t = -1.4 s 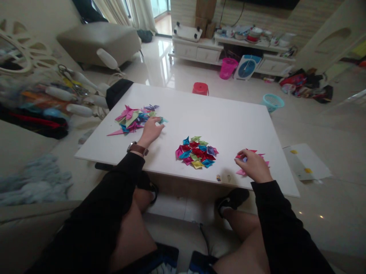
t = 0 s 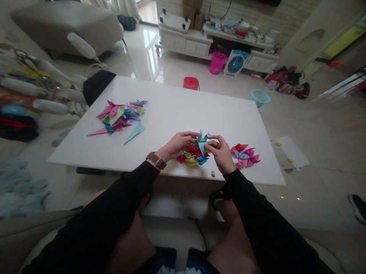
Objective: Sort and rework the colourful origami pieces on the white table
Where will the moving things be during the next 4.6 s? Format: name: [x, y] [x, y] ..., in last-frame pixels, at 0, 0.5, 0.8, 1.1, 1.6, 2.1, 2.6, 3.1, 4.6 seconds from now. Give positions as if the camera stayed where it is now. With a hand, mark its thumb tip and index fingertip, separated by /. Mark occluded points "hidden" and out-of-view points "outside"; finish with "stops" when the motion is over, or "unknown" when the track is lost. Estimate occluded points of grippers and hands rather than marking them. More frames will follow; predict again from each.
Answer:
light blue paper crane: [202, 142] [203, 142] [202, 142] [201, 142] [202, 142] [203, 142] [201, 144] [202, 145] [221, 148]
left hand: [196, 141]/[199, 136] [199, 146]/[201, 139] [200, 146]/[201, 139] [203, 148]/[202, 142] [202, 148]/[202, 140] [202, 143]/[200, 139] [202, 144]/[201, 141] [202, 147]/[203, 145] [196, 143]/[197, 137]
right hand: [203, 145]/[209, 139] [203, 146]/[207, 139] [203, 146]/[208, 139] [202, 147]/[207, 140] [202, 147]/[207, 141] [203, 147]/[209, 140] [207, 143]/[212, 137] [206, 145]/[203, 142] [227, 149]/[224, 148]

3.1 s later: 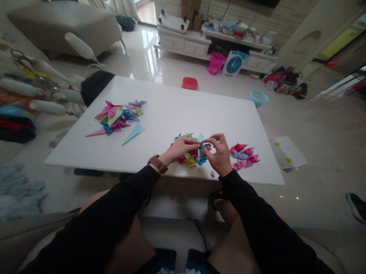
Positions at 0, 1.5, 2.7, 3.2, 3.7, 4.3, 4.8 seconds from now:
light blue paper crane: [201, 145] [220, 148] [232, 155] hidden hidden [233, 155] [233, 155]
light blue paper airplane: [134, 133] [134, 133] [134, 133] [134, 133] [157, 126] [197, 122] [188, 115]
left hand: [201, 147]/[202, 145] [195, 143]/[196, 138] [174, 136]/[175, 133] [140, 146]/[135, 146] [158, 138]/[158, 135] [198, 143]/[193, 138] [188, 138]/[184, 133]
right hand: [205, 145]/[202, 143] [226, 149]/[223, 149] [233, 153]/[228, 149] [218, 150]/[214, 148] [210, 148]/[210, 148] [198, 137]/[200, 137] [193, 125]/[196, 119]

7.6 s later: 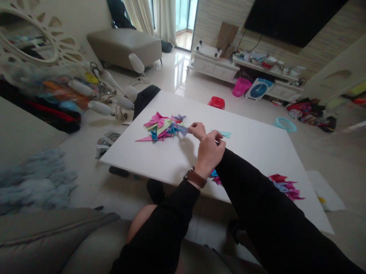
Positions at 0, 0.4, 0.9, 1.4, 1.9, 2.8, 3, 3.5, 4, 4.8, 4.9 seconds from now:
lavender paper airplane: [183, 130] [202, 124] [243, 159] [251, 173] [258, 171] [256, 170] [256, 170] [257, 175] [261, 174] [261, 165] [260, 165]
left hand: [220, 141]/[224, 139] [215, 139]/[211, 135] [234, 154]/[235, 151] [247, 167]/[248, 164] [246, 171]/[247, 161] [238, 166]/[240, 159] [238, 166]/[241, 160] [242, 170]/[244, 163] [251, 182]/[256, 176] [246, 164]/[243, 162] [247, 164]/[242, 162]

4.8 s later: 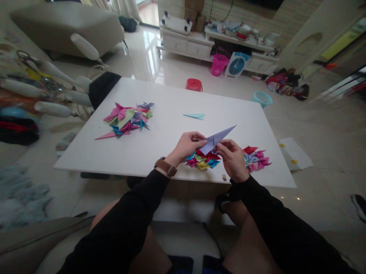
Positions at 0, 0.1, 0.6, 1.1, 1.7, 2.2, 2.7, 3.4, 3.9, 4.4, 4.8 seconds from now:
lavender paper airplane: [216, 140] [215, 140] [216, 140] [213, 144] [198, 123] [193, 114] [188, 115] [196, 116] stops
pink paper airplane: [106, 135] [106, 135] [106, 135] [106, 135] [106, 135] [106, 135] [106, 135] [104, 136] [101, 122] [154, 107] [217, 145]
left hand: [208, 143]/[206, 141] [209, 143]/[205, 141] [209, 144]/[205, 142] [209, 143]/[211, 144] [184, 130]/[186, 125] [189, 133]/[193, 129] [189, 130]/[192, 127] [160, 114]/[162, 109] [154, 109]/[155, 104] [163, 111]/[164, 105] [216, 148]/[216, 141]
right hand: [217, 143]/[220, 144] [216, 144]/[219, 144] [216, 145]/[220, 144] [214, 148]/[212, 150] [210, 127]/[207, 127] [200, 113]/[199, 114] [193, 117]/[192, 117] [111, 137]/[111, 137] [104, 122]/[106, 124] [157, 108]/[162, 108] [218, 144]/[220, 145]

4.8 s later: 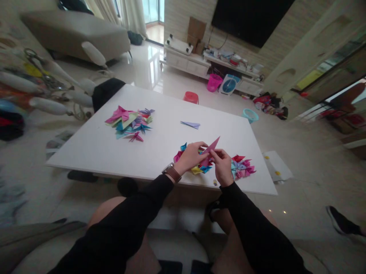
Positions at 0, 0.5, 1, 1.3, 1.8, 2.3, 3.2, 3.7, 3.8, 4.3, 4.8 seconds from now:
pink paper airplane: [210, 150] [220, 144] [216, 145] [216, 146] [215, 147] [213, 149] [214, 150] [212, 151] stops
left hand: [209, 153]/[209, 147] [220, 152]/[219, 144] [217, 152]/[213, 144] [217, 152]/[212, 145] [214, 152]/[213, 150] [208, 147]/[208, 148] [210, 150]/[209, 148] [210, 152]/[210, 147] [209, 152]/[210, 148] [209, 152]/[209, 148] [212, 151]/[210, 148]
right hand: [211, 149]/[212, 151] [220, 147]/[221, 147] [217, 148]/[219, 148] [217, 150]/[222, 148] [215, 149]/[216, 149] [217, 150]/[217, 149] [217, 150]/[219, 145] [213, 151]/[216, 150] [212, 152]/[215, 150] [212, 152]/[213, 151] [214, 152]/[212, 152]

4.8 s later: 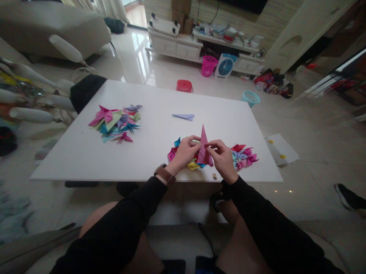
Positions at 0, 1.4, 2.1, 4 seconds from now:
pink paper airplane: [204, 148] [214, 133] [215, 136] [169, 115]
left hand: [205, 146]/[203, 143] [209, 147]/[207, 146] [197, 137]/[198, 141] [170, 128]/[174, 126]
right hand: [207, 147]/[205, 147] [212, 142]/[213, 143] [220, 137]/[222, 137] [169, 119]/[168, 117]

